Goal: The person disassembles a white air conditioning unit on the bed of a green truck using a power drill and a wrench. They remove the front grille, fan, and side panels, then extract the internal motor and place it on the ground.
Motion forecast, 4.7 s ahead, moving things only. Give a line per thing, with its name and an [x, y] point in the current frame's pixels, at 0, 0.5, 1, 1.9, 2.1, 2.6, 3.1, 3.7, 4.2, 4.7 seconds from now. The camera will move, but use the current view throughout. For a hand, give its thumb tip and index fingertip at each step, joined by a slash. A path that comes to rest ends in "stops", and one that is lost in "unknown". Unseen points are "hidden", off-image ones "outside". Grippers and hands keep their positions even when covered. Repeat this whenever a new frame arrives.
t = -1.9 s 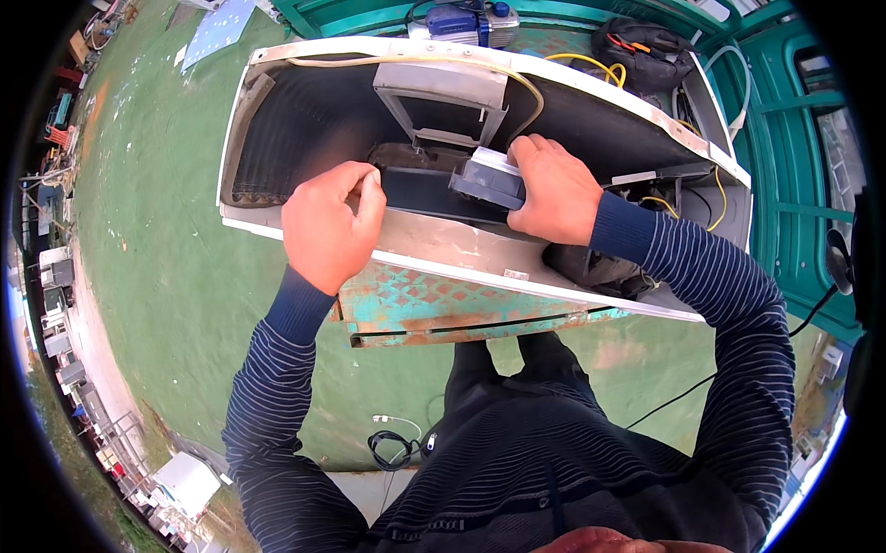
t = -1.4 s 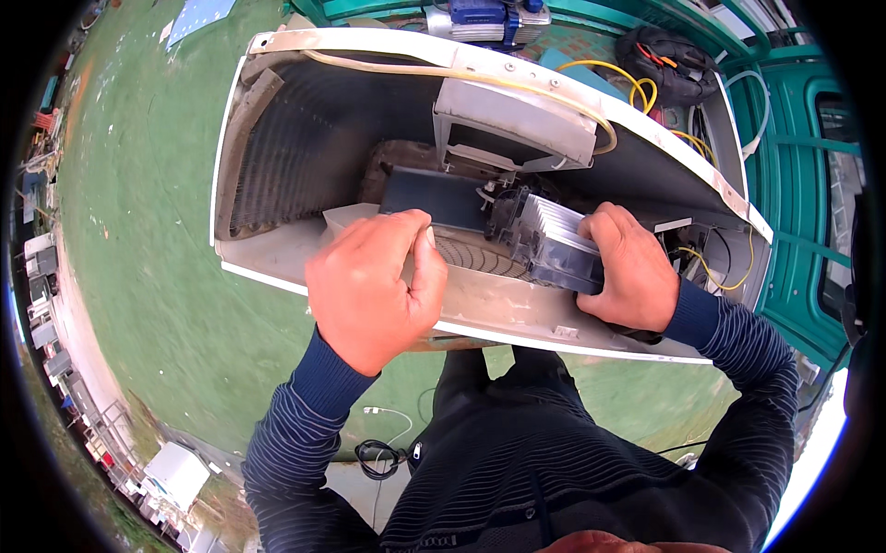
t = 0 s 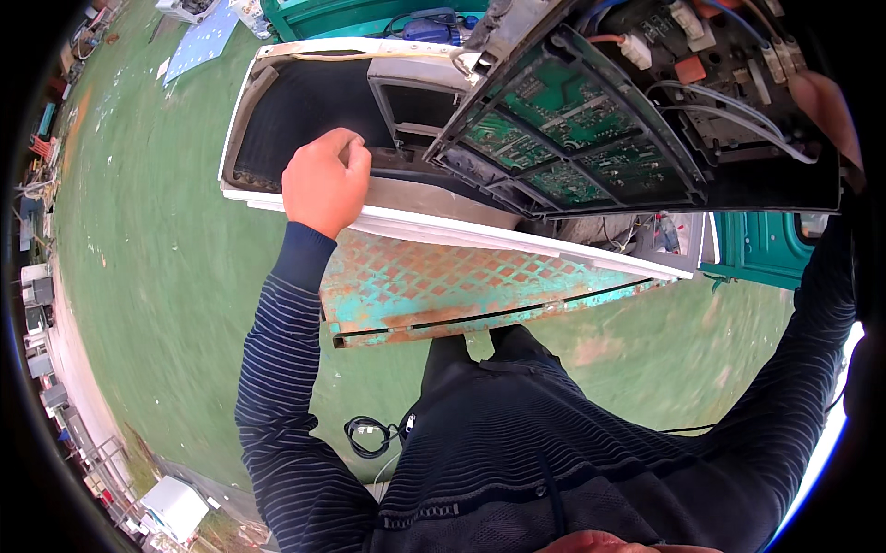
black circuit board box with heat sink: [623, 118] [838, 233] [787, 214] [693, 198] [702, 200] [712, 189] [708, 190] stops
flat gray metal cover panel: [422, 181] [422, 181] [422, 181] [422, 181] [422, 181] [422, 181] [427, 194] [450, 206] [436, 212] [443, 183]
left hand: [356, 145]/[357, 148] [348, 142]/[350, 144] [304, 136]/[309, 140] [314, 151]/[319, 153] [314, 155]/[320, 158] [330, 156]/[328, 162] [364, 188]/[358, 178] [401, 213]/[398, 197] [377, 201]/[377, 195] [364, 174]/[364, 163]

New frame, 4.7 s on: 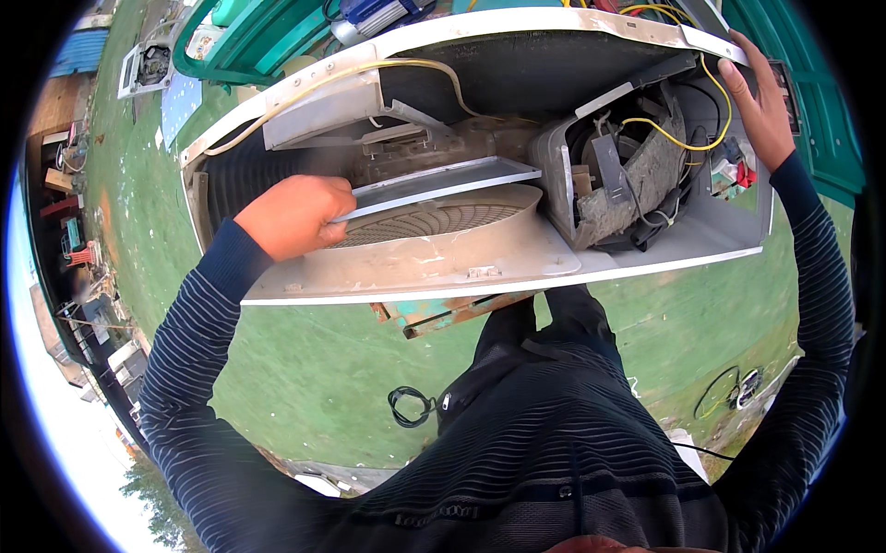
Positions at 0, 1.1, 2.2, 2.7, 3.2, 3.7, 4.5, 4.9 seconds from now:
flat gray metal cover panel: [436, 187] [856, 232] [686, 191] [679, 164] [679, 164] [679, 164] [679, 164] hidden
right hand: [725, 69]/[735, 37] [779, 169]/[773, 149] [708, 310]/[698, 310] [687, 316]/[681, 315] [580, 394]/[577, 376] [446, 453]/[435, 436] [244, 421]/[228, 403] [229, 311]/[240, 302]

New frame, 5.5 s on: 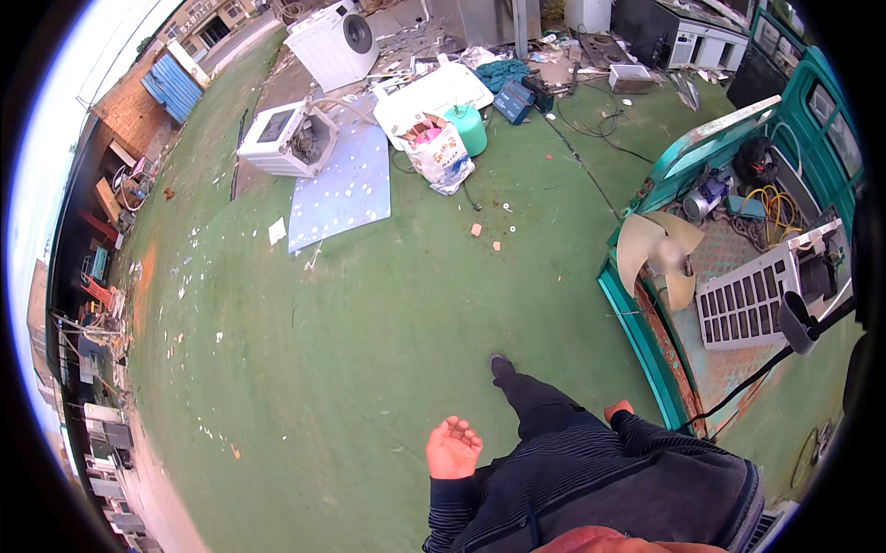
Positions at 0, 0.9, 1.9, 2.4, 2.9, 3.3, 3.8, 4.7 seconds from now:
left hand: [442, 426]/[451, 424] [286, 249]/[291, 249] [269, 103]/[274, 102] [278, 71]/[280, 70] [302, 36]/[305, 36] [313, 21]/[316, 21] [346, 2]/[349, 2] outside
right hand: [606, 407]/[612, 411] [399, 222]/[411, 219] [399, 93]/[405, 100] [436, 127]/[440, 130] [390, 104]/[394, 109] [396, 54]/[397, 58] [404, 34]/[404, 38] [391, 1]/[395, 3]

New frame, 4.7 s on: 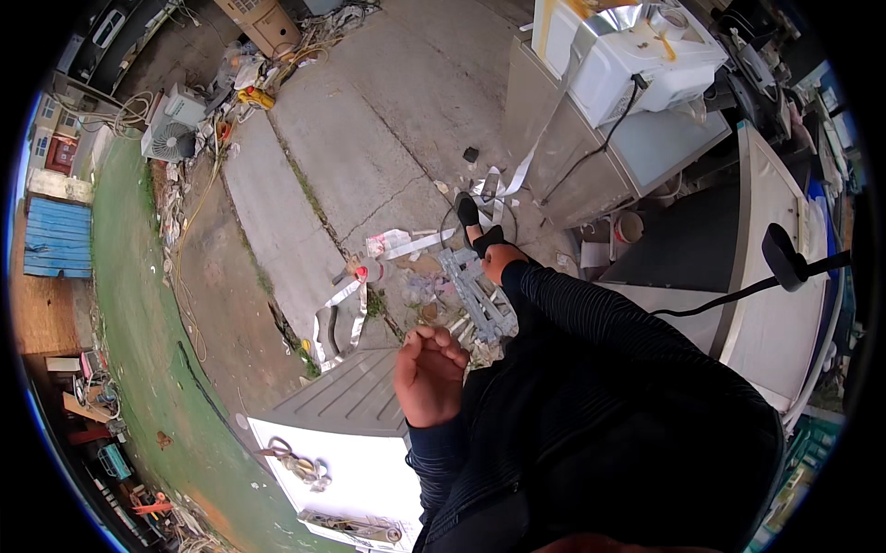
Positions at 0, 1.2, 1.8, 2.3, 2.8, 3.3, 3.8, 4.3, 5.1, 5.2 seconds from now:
left hand: [408, 343]/[422, 337] outside outside outside outside outside outside outside outside outside
right hand: [483, 265]/[491, 262] [533, 92]/[538, 100] [531, 25]/[534, 32] outside outside outside outside outside outside outside

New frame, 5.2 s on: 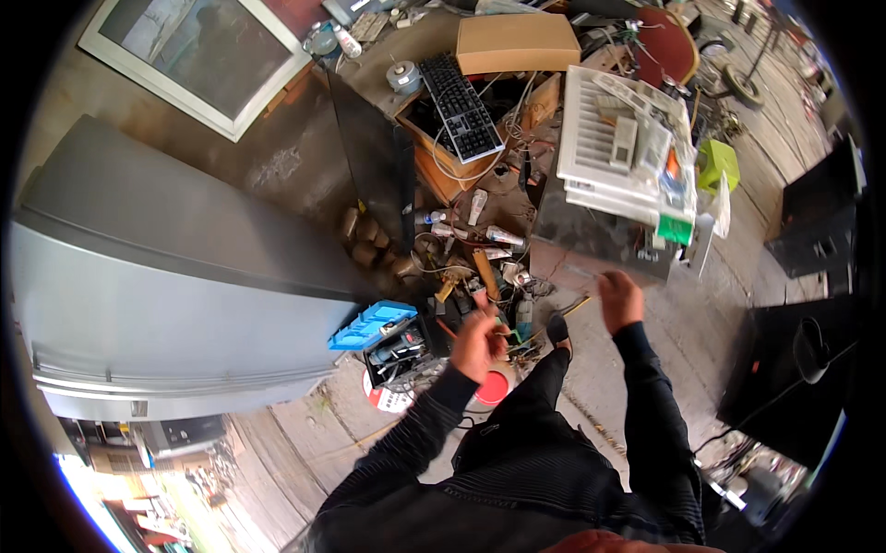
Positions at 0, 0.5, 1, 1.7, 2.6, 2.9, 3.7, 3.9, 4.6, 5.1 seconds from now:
round gray fan motor with shaft: [403, 77] [403, 77] [404, 81] [422, 88] [655, 387] [642, 447] outside outside outside [319, 543]
left hand: [488, 316]/[495, 311] [392, 86]/[393, 92] [387, 65]/[384, 78] [388, 70]/[393, 77] [612, 403]/[629, 360] [596, 478]/[585, 442] outside outside outside outside/[319, 540]
right hand: [605, 279]/[607, 277] [559, 247]/[563, 240] [560, 256]/[563, 248] [543, 235]/[548, 220] [666, 370]/[634, 359] [665, 434]/[651, 416] [565, 533]/[580, 520] outside/[554, 546] outside [294, 501]/[316, 510]

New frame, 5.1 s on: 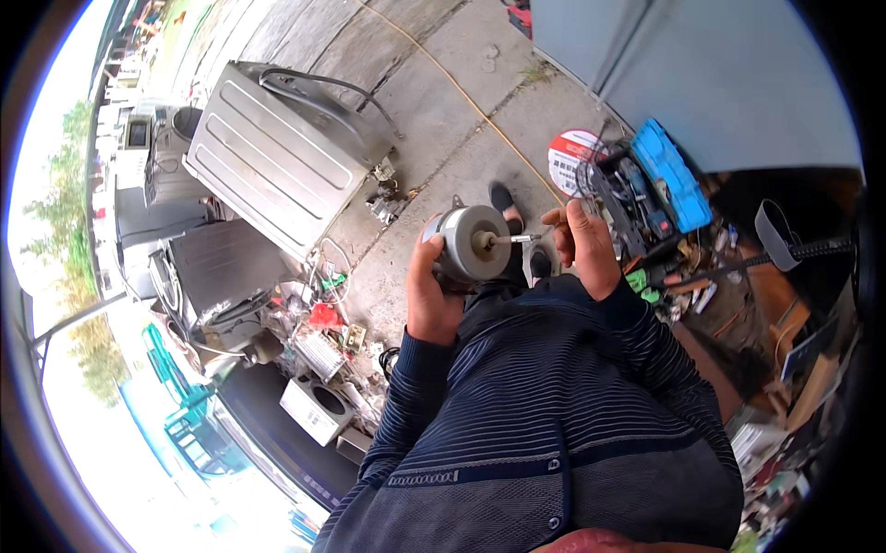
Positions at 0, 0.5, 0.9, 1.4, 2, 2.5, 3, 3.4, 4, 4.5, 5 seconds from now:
round gray fan motor with shaft: [469, 245] [379, 56] [326, 4] outside outside outside outside outside outside outside outside
left hand: [429, 239]/[455, 223] [347, 63]/[387, 49] [303, 11]/outside outside outside outside outside outside outside outside outside
right hand: [575, 201]/[548, 227] outside/[435, 17] outside outside outside outside outside outside outside outside outside

